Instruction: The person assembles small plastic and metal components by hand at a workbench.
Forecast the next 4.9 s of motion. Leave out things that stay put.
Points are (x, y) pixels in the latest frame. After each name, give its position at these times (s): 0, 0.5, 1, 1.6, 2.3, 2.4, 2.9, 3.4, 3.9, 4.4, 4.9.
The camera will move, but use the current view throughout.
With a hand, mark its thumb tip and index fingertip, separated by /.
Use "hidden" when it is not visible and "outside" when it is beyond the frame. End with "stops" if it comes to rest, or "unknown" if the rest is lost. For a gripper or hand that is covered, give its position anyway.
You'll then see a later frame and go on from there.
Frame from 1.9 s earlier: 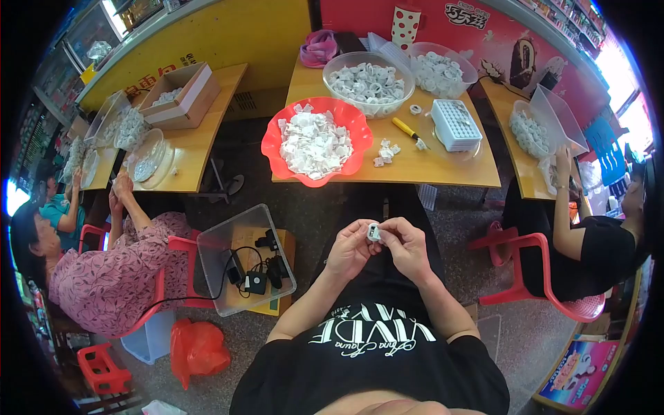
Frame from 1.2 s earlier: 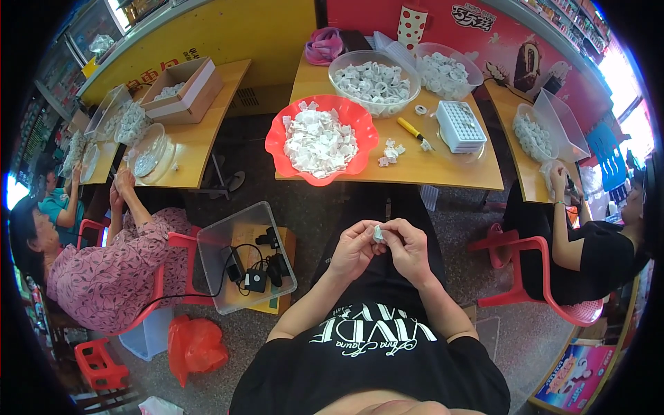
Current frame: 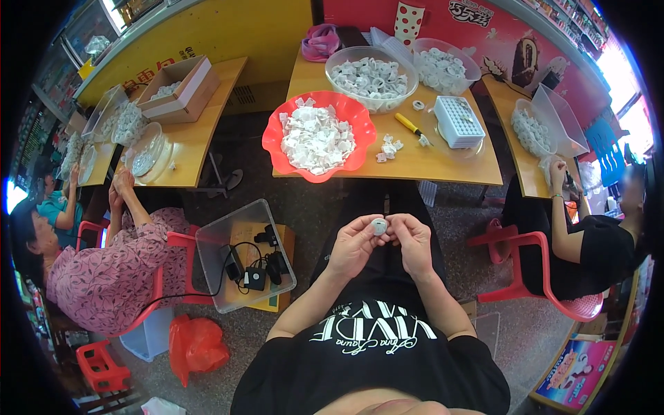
white round plastic LED housing: (380, 226) (379, 229) (376, 233) (383, 245) (384, 239) (384, 240) (465, 54) hidden hidden hidden hidden
white round plastic LED housing: (424, 140) (424, 140) (424, 140) (424, 140) (424, 140) (424, 140) (424, 140) (424, 140) (426, 143) (406, 212) (386, 212)
left hand: (373, 226)/(384, 219) (376, 230)/(380, 214) (377, 236)/(381, 221) (379, 250)/(378, 244) (383, 247)/(380, 239) (384, 248)/(382, 239) (384, 237)/(381, 224) (381, 237)/(381, 229) (382, 237)/(381, 228) (390, 215)/(403, 200) (374, 211)/(384, 202)
right hand: (391, 224)/(389, 219) (384, 234)/(383, 225) (380, 237)/(381, 232) (388, 251)/(391, 248) (391, 243)/(392, 242) (392, 242)/(393, 242) (467, 77)/(465, 76) (424, 139)/(423, 136) (430, 145)/(431, 141) (419, 223)/(413, 216) (458, 166)/(458, 163)

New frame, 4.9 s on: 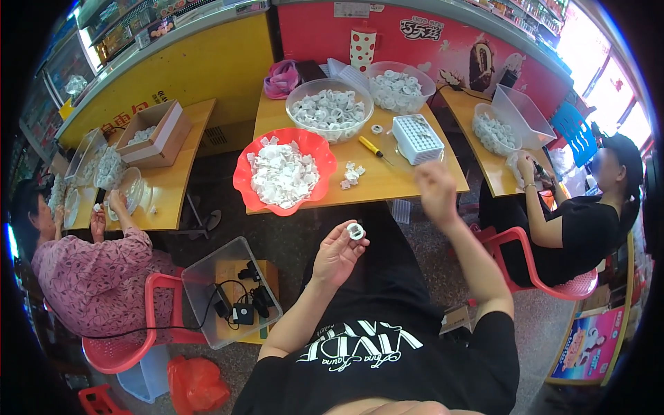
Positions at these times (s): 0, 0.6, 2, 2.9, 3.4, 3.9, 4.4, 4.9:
white round plastic LED housing: (356, 231) (357, 240) (360, 246) (365, 248) (367, 252) (364, 252) (348, 251) (345, 249)
left hand: (344, 232)/(354, 222) (346, 237)/(356, 230) (347, 241)/(360, 236) (352, 243)/(366, 240) (358, 245)/(371, 244) (364, 251)/(372, 249) (348, 247)/(355, 249) (334, 246)/(349, 237)
right hand: (421, 177)/(420, 174) (427, 136)/(428, 133) (418, 165)/(417, 163) (377, 245)/(380, 240) (372, 256)/(376, 252) (369, 256)/(372, 257) (374, 229)/(375, 223) (347, 205)/(347, 188)

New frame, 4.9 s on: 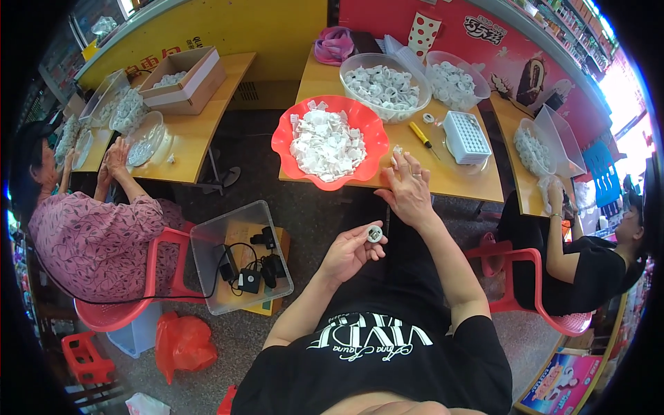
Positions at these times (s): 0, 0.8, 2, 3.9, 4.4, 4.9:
white round plastic LED housing: (375, 234) (390, 245) (390, 255) (394, 248) stops
small white plastic cover: hidden (409, 248) (402, 260) hidden hidden hidden
left hand: (365, 230)/(381, 223) (379, 237)/(398, 238) (378, 239)/(399, 254) (388, 242)/(402, 239) (391, 246)/(398, 239) (390, 249)/(397, 240)
right hand: (385, 189)/(388, 172) (413, 242)/(413, 241) (407, 262)/(407, 258) (397, 247)/(401, 243) (395, 244)/(396, 241) (396, 252)/(397, 240)

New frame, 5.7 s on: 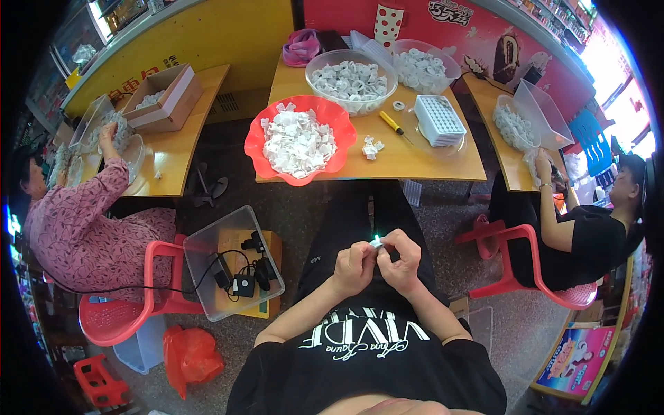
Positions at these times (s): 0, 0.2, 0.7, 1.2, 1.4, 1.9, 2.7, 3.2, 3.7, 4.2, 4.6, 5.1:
white round plastic LED housing: (377, 243) (376, 242) (377, 243) (407, 185) hidden hidden hidden hidden hidden hidden hidden hidden
few small white plastic covers: hidden hidden hidden hidden hidden hidden hidden (319, 129) (373, 145) stops
left hand: (374, 252)/(371, 248) (373, 251)/(370, 246) (373, 248)/(370, 242) (371, 247)/(372, 236) (373, 247)/(375, 238) (374, 247)/(376, 239) (372, 247)/(375, 239) (369, 246)/(372, 238) (370, 248)/(372, 240) (389, 230)/(389, 226) stops
right hand: (384, 247)/(384, 242) (386, 247)/(386, 242) (381, 245)/(380, 243) (415, 175)/(415, 174) (448, 88)/(447, 86) (372, 203)/(371, 200) (370, 153)/(376, 143) (321, 148)/(320, 138) (370, 144)/(372, 140) (381, 96)/(383, 92) (354, 115)/(352, 103) (363, 112)/(362, 103)

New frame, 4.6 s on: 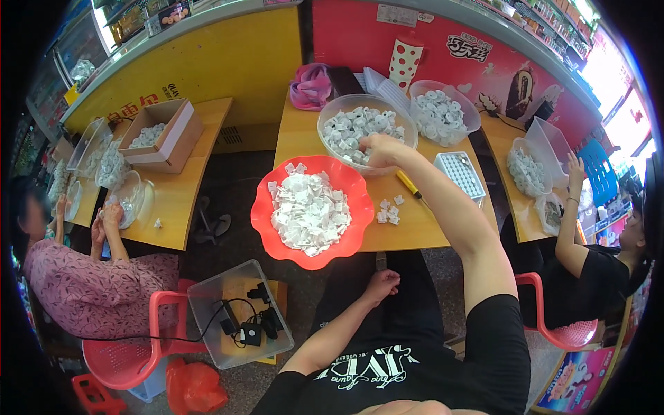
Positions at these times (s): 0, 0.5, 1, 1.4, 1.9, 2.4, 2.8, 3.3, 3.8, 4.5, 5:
white round plastic LED housing: hidden hidden hidden hidden hidden hidden hidden hidden (415, 256) (405, 273) (409, 267)
left hand: (399, 279)/(400, 276) (400, 280)/(401, 278) (399, 280)/(400, 278) (398, 279)/(400, 278) (399, 279)/(401, 278) (398, 281)/(399, 279) (397, 281)/(399, 278) (395, 281)/(396, 279) (401, 264)/(408, 252) (396, 274)/(406, 263) (400, 272)/(408, 258)
right hand: (368, 171)/(365, 154) (378, 167)/(376, 155) (377, 161)/(373, 155) (366, 174)/(369, 159) (376, 156)/(379, 149) (413, 201)/(416, 195) (402, 220)/(403, 201) (407, 220)/(407, 213) (419, 251)/(416, 250) (479, 179)/(479, 176) (475, 183)/(477, 178)

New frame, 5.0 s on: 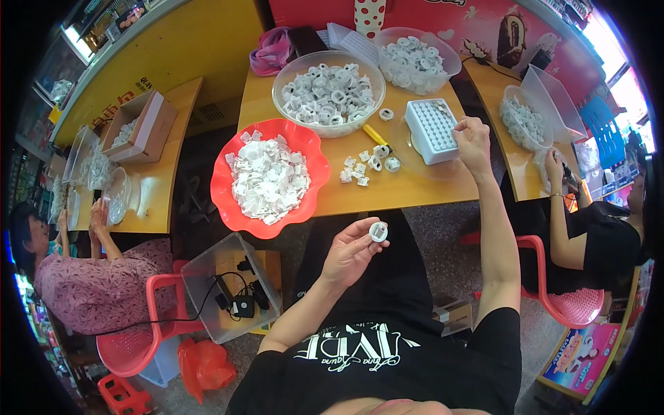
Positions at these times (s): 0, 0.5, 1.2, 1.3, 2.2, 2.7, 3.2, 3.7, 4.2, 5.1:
white round plastic LED housing: (379, 231) (385, 238) (381, 239) (380, 240) (379, 240) (376, 257) (372, 243) (379, 266) (380, 291) (337, 279)
left hand: (368, 237)/(378, 221) (377, 243)/(385, 225) (372, 243)/(379, 226) (373, 245)/(380, 229) (371, 244)/(380, 228) (378, 258)/(383, 247) (373, 252)/(379, 229) (379, 276)/(386, 254) (381, 298)/(390, 280) (344, 278)/(346, 267)
right hand: (457, 134)/(460, 129) (393, 240)/(398, 238) (389, 245)/(389, 238) (389, 244)/(390, 238) (420, 223)/(421, 218) (457, 120)/(455, 115) (454, 129)/(455, 126) (384, 271)/(385, 270) (386, 294)/(388, 294) (374, 197)/(376, 192)

